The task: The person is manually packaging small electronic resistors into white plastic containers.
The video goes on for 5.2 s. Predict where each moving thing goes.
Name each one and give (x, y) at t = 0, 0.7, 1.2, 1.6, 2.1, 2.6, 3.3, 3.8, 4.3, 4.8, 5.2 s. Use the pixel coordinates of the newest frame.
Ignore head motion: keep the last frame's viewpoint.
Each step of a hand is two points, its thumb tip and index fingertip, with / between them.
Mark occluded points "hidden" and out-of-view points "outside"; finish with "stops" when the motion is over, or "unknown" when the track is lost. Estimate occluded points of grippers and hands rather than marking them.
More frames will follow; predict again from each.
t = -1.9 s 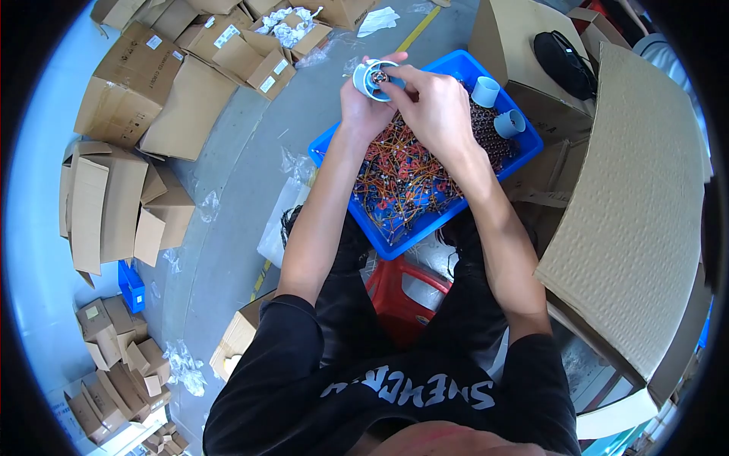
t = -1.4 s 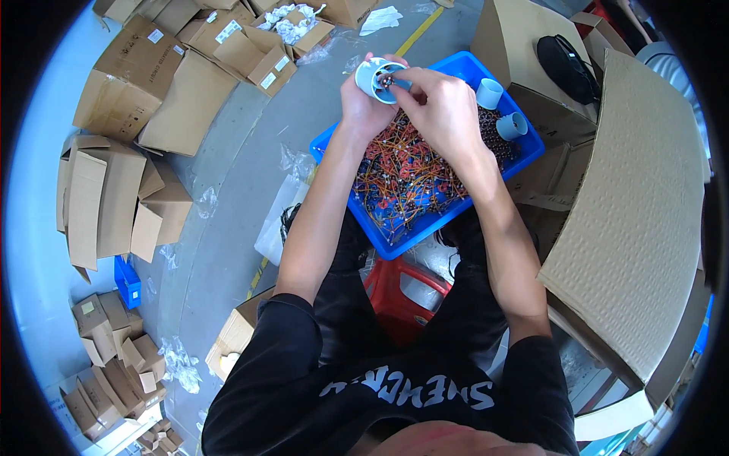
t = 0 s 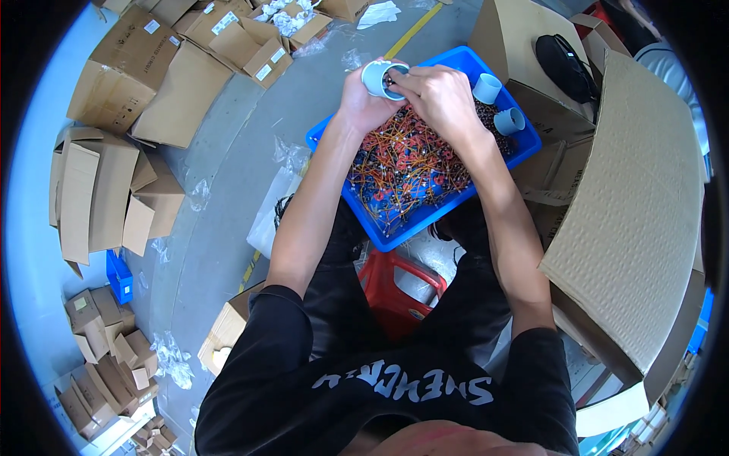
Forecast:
pale blue plastic cup housing: (384, 80) (393, 83) (411, 72) (412, 70) (422, 85) (471, 107) (488, 117) stops
pale blue plastic cup housing: hidden hidden hidden hidden hidden hidden hidden hidden hidden (408, 415) (445, 55)
small round circuit board with wires: (390, 81) (394, 84) hidden hidden hidden (471, 107) hidden hidden hidden hidden hidden
left hand: (375, 59)/(398, 62) (377, 50)/(408, 64) (420, 72)/(408, 60) (417, 69)/(404, 52) (414, 61)/(402, 49) (452, 124)/(451, 106) (416, 144)/(408, 136) (405, 146)/(401, 139) (414, 119)/(413, 113) (416, 103)/(423, 88) (387, 71)/(396, 64)
right hand: (402, 86)/(400, 81) (399, 84)/(408, 65) (416, 78)/(425, 56) (418, 77)/(425, 53) (419, 92)/(428, 65) (466, 107)/(480, 96) (406, 343)/(405, 337) (661, 328)/(669, 315) (644, 323)/(650, 311) (448, 442)/(486, 364) (469, 45)/(437, 45)

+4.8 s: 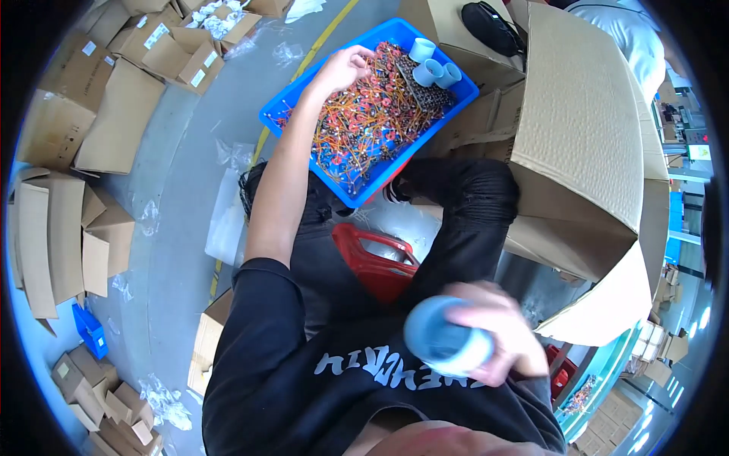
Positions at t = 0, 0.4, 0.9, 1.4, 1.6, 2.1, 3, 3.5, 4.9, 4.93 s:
pale blue plastic cup housing: (448, 336) (389, 20) (394, 36) (400, 57) (412, 44) (376, 28) (346, 25) (326, 44) (340, 30) (341, 29)
small round circuit board with wires: hidden (340, 41) (350, 27) (376, 42) (361, 30) (359, 16) (381, 11) (349, 23) (360, 27) (361, 27)
left hand: (362, 71)/(367, 57) (337, 41)/(343, 35) (340, 25)/(347, 18) (373, 42)/(377, 37) (351, 32)/(354, 29) (323, 25)/(376, 19) (322, 25)/(333, 13) (312, 25)/(329, 22) (303, 18)/(346, 14) (301, 18)/(346, 14)
right hand: (498, 352)/(504, 250) (411, 9)/(381, 13) (403, 16)/(384, 20) (387, 39)/(382, 41) (393, 33)/(392, 32) (358, 24)/(360, 14) (376, 20)/(380, 5) (344, 31)/(354, 15) (362, 39)/(364, 22) (362, 39)/(363, 22)

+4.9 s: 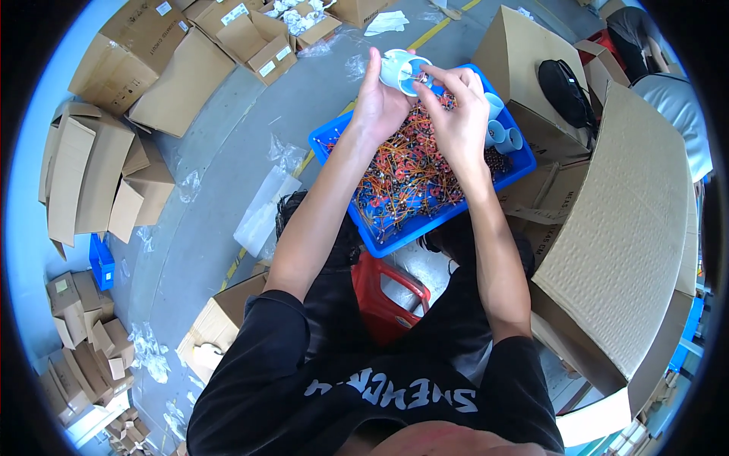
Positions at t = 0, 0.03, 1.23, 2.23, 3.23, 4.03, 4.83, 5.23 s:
pale blue plastic cup housing: (403, 72) (404, 71) (421, 65) (409, 78) (410, 85) (401, 80) stops
small round circuit board with wires: (423, 78) (423, 77) hidden (419, 80) (418, 88) (412, 81) stops
left hand: (366, 49)/(413, 55) (364, 49)/(413, 54) (370, 53)/(422, 49) (382, 62)/(424, 66) (385, 60)/(426, 66) (380, 57)/(419, 54) (375, 56)/(415, 63) (375, 57)/(417, 65)
right hand: (422, 91)/(427, 72) (422, 91)/(427, 72) (435, 74)/(436, 76) (422, 77)/(428, 80) (428, 81)/(434, 77) (415, 92)/(420, 77) stops

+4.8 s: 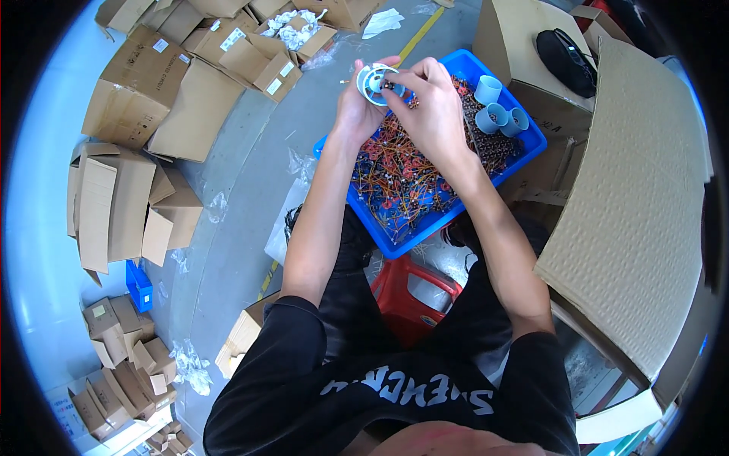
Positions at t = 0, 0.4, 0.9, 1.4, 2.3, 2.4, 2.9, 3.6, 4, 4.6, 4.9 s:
pale blue plastic cup housing: (377, 84) (381, 82) (385, 86) (379, 89) (410, 80) (410, 72) (416, 92) (432, 108) (439, 113) (463, 92) (493, 138)
left hand: (355, 62)/(397, 61) (355, 63)/(398, 62) (365, 62)/(406, 60) (360, 70)/(390, 71) (395, 66)/(403, 71) (408, 73)/(405, 70) (398, 71)/(403, 69) (419, 95)/(418, 99) (428, 101)/(418, 103) (436, 115)/(435, 113) (432, 127)/(427, 123)
right hand: (391, 94)/(392, 80) (394, 92)/(395, 79) (399, 95)/(397, 82) (392, 97)/(390, 84) (407, 89)/(422, 68) (412, 82)/(429, 60) (429, 97)/(428, 68) (450, 113)/(431, 87) (445, 116)/(442, 91) (463, 91)/(480, 75) (490, 132)/(498, 116)

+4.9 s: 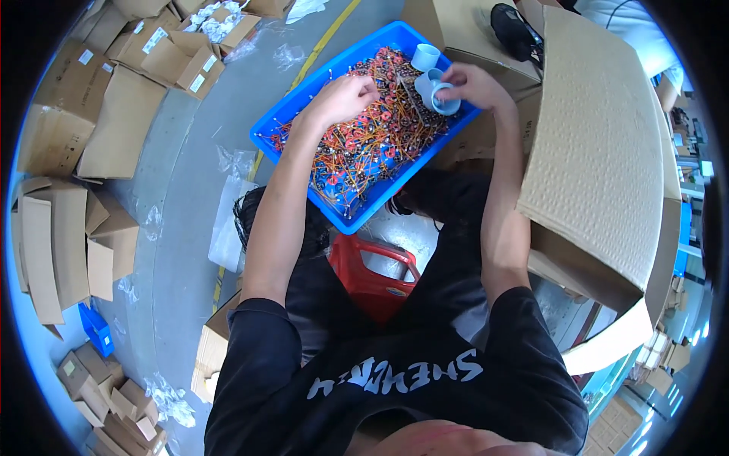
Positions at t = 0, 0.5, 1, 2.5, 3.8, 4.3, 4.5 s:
pale blue plastic cup housing: (444, 99) (461, 107) stops
pale blue plastic cup housing: hidden hidden hidden (450, 270) (383, 52) (380, 51) (383, 43)
left hand: (378, 94)/(372, 91) (365, 115)/(362, 111) (365, 126)/(362, 113) (371, 87)/(375, 85) (520, 324)/(521, 313) (402, 209)/(418, 181) (385, 52)/(371, 14)
right hand: (437, 95)/(442, 81) (441, 179)/(452, 167) (656, 282)/(660, 280) (492, 241)/(464, 226) (390, 15)/(370, 33) (397, 16)/(375, 34) (410, 11)/(383, 23)

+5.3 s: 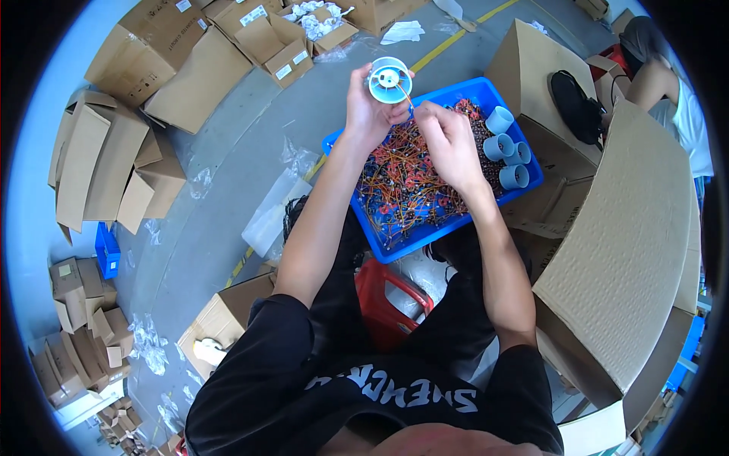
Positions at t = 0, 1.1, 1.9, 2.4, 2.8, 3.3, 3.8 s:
pale blue plastic cup housing: (390, 81) (397, 83) (400, 83) (422, 95) (424, 103) (411, 101) (418, 101)
small round circuit board with wires: (411, 115) (422, 112) (415, 117) (439, 110) (432, 107) (424, 103) (432, 103)
left hand: (367, 64)/(414, 75) (373, 65)/(416, 80) (377, 66)/(423, 82) (400, 71)/(436, 73) (410, 77)/(440, 74) (401, 83)/(431, 78) (407, 83)/(440, 83)
right hand: (422, 110)/(425, 128) (427, 114)/(425, 127) (420, 118)/(415, 125) (426, 113)/(438, 123) (431, 114)/(447, 112) (425, 118)/(431, 102) (433, 113)/(439, 102)

